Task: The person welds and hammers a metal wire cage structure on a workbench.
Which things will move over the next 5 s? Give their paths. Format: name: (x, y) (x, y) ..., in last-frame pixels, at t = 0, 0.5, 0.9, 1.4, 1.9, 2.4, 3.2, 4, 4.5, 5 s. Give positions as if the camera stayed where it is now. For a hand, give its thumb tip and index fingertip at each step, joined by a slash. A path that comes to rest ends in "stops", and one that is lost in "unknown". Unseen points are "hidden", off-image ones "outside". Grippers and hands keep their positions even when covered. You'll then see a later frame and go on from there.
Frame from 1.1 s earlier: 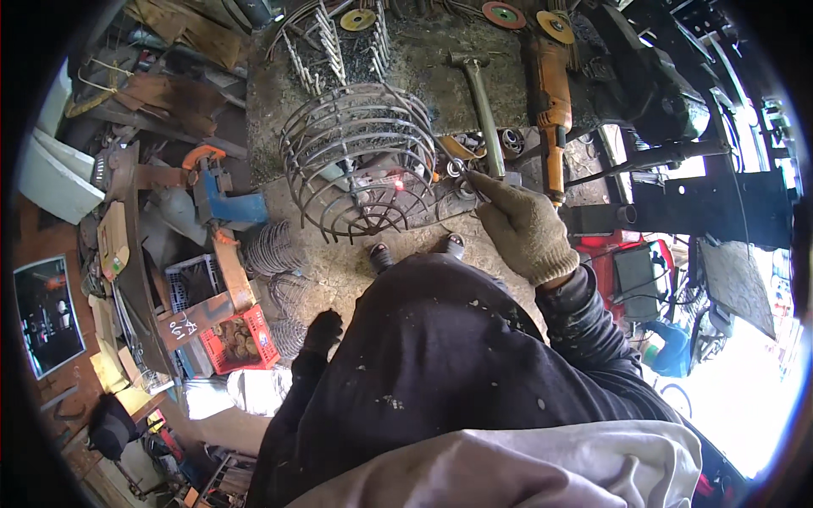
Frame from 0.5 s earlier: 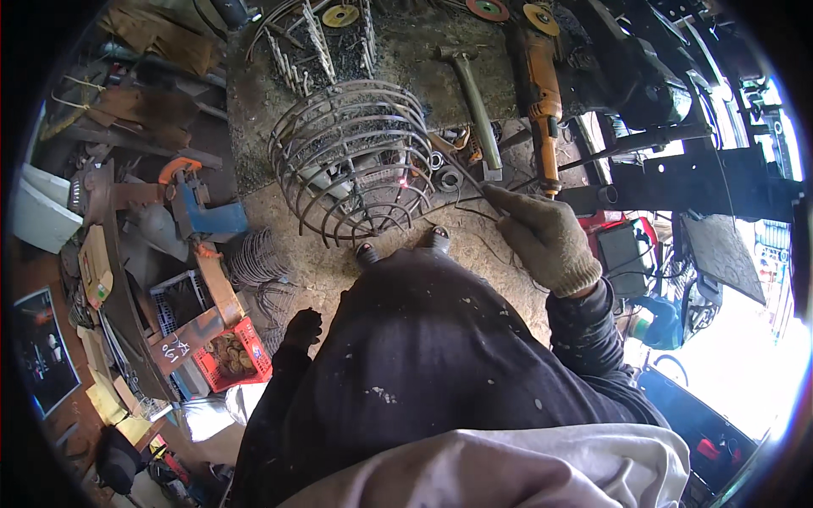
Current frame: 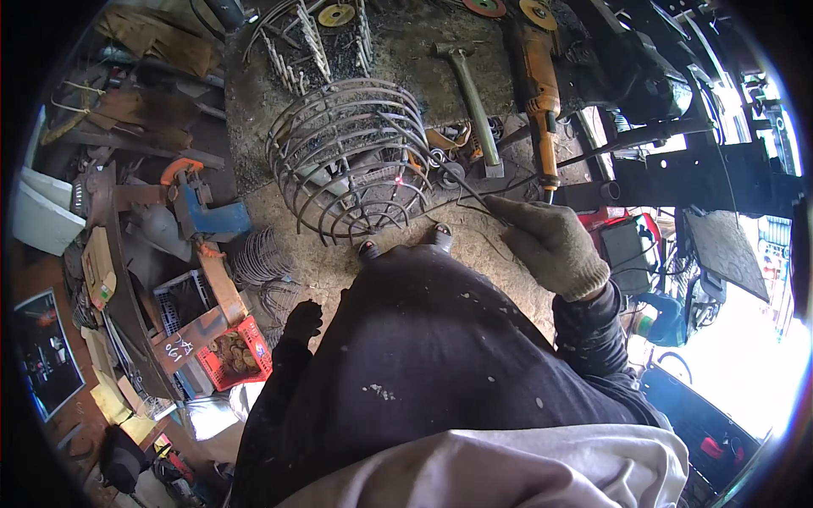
thin straight metal rod: (442, 166) (445, 187) (449, 180) (445, 196) (452, 212) (446, 239) (442, 262) (438, 267) (417, 274) (303, 279)
left hand: (312, 300)/(314, 310) (318, 300)/(319, 309) (314, 297)/(316, 304) (321, 306)/(319, 303) (318, 315)/(314, 304) (310, 310)/(307, 300) (302, 289)/(301, 290) (303, 300)/(303, 298) (383, 297)/(385, 291) (308, 274)/(310, 263)
right hand: (513, 234)/(496, 201) (520, 252)/(499, 220) (522, 252)/(504, 217) (521, 266)/(502, 231) (521, 284)/(505, 250) (510, 314)/(497, 280) (495, 334)/(485, 302) (496, 330)/(481, 300) (470, 311)/(459, 290) (464, 223)/(470, 185)

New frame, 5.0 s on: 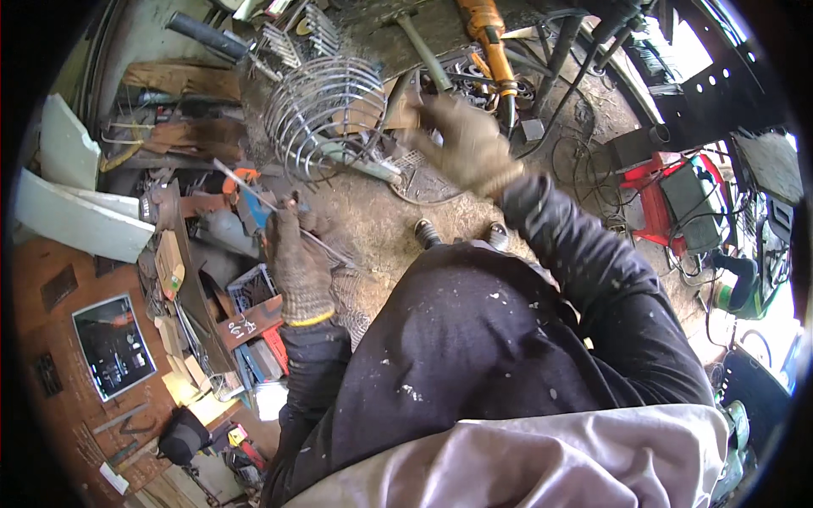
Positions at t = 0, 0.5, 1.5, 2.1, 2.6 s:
thin straight metal rod: (285, 215) (234, 126) (270, 66) stops
metal-handled hammer: (420, 47) (422, 39) (399, 199) (392, 206) (416, 188)
left hand: (285, 209)/(292, 204) (247, 137)/(256, 142) (277, 75)/(270, 79) stops
right hand: (403, 139)/(413, 110) (414, 52)/(429, 57) (400, 216)/(401, 189) (400, 219)/(398, 193) (410, 204)/(417, 178)

